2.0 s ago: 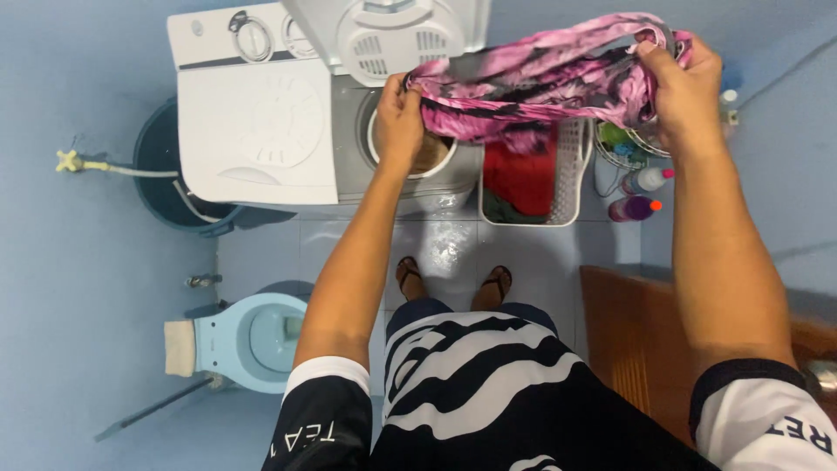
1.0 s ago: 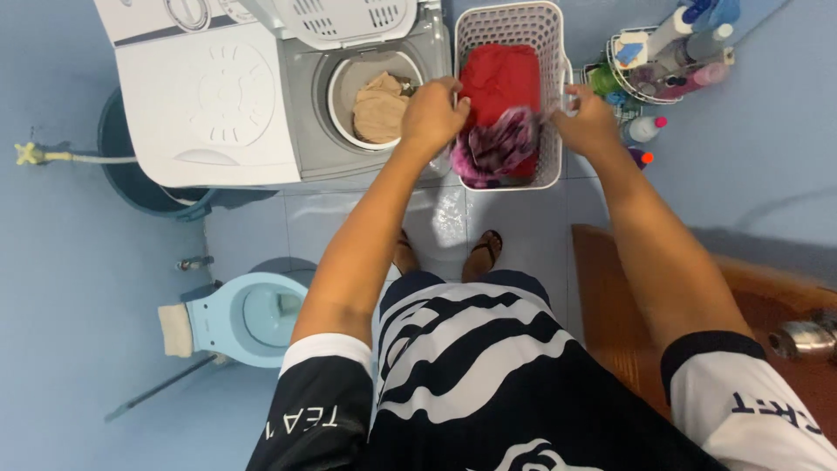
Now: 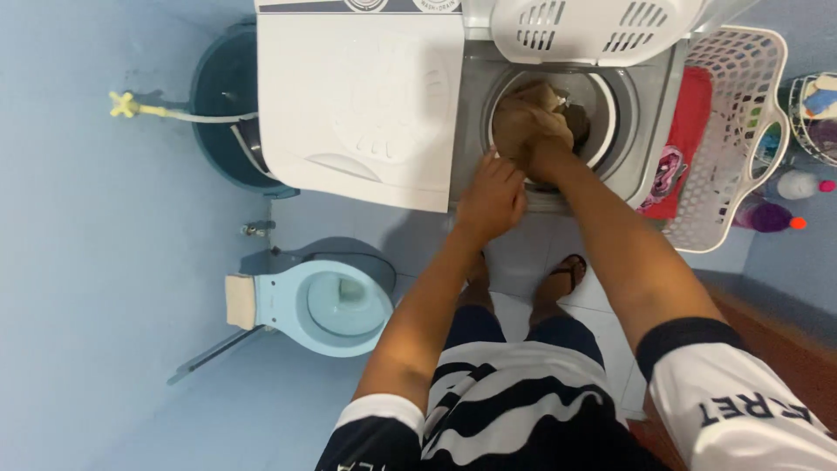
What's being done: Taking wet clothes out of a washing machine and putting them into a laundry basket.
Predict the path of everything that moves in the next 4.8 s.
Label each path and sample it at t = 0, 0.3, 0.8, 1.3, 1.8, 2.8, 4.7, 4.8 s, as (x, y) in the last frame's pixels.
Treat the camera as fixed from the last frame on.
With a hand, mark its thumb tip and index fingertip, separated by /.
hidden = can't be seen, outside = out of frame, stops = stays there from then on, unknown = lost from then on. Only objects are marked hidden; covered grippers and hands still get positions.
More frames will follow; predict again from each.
beige garment: (530, 120) (528, 126) (535, 125) (676, 94) (733, 70) (799, 98) outside (808, 133)
left hand: (520, 188)/(520, 183) (518, 198)/(519, 191) (511, 178)/(513, 162) (582, 118)/(588, 100) outside outside outside outside
right hand: (506, 154)/(511, 128) (507, 154)/(511, 127) (562, 110)/(559, 117) (791, 39)/(793, 11) outside outside outside outside

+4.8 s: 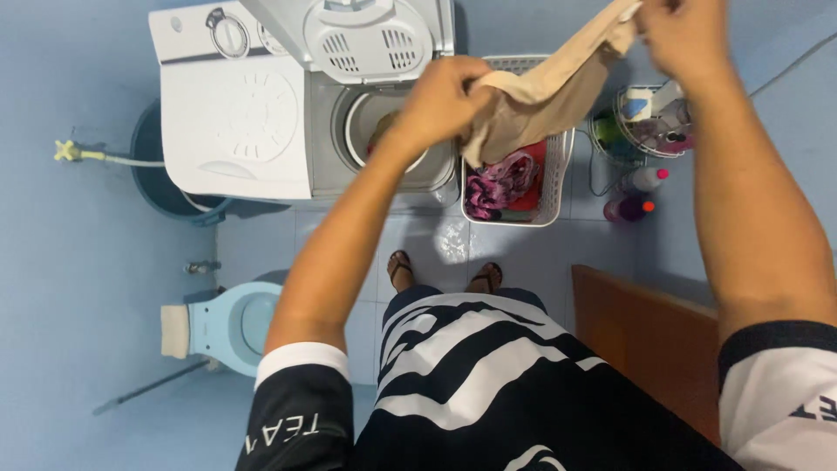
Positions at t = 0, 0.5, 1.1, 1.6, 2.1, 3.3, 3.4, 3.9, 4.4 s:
beige garment: (543, 98) (513, 101) (495, 134) stops
olive brown garment: (385, 131) (385, 131) (385, 131) (385, 131) (403, 139) (378, 114) (376, 102) (443, 70) (457, 26)
left hand: (486, 90)/(490, 84) (493, 136)/(494, 128) (482, 194)/(484, 183) (373, 153)/(377, 145) (355, 172)/(358, 167) (336, 141)/(335, 127) (345, 130)/(335, 108) (376, 52)/(351, 47) outside
right hand: (653, 7)/(649, 13) (558, 51)/(559, 54) (552, 126)/(549, 109) (397, 139)/(393, 136) (386, 165)/(392, 155) (395, 101)/(397, 103) (396, 74)/(395, 80) outside (574, 25)/(581, 7)

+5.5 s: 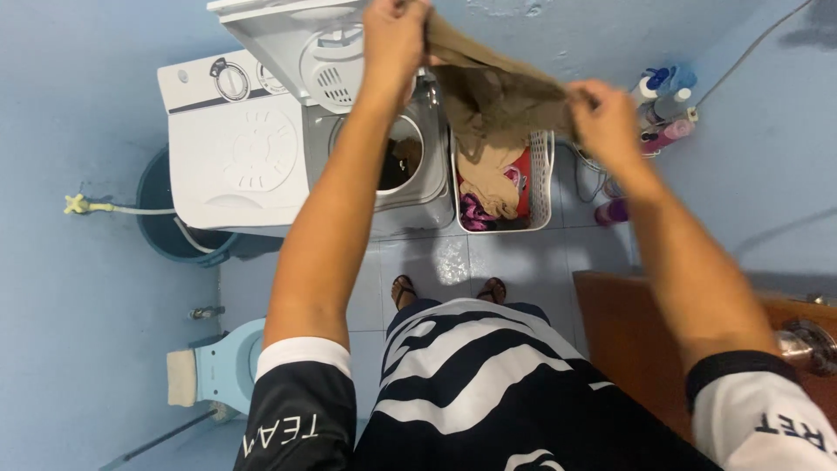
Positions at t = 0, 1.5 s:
olive brown garment: (494, 94) (489, 138)
left hand: outside (455, 149)/(454, 135)
right hand: (572, 96)/(570, 88) (529, 159)/(524, 145)

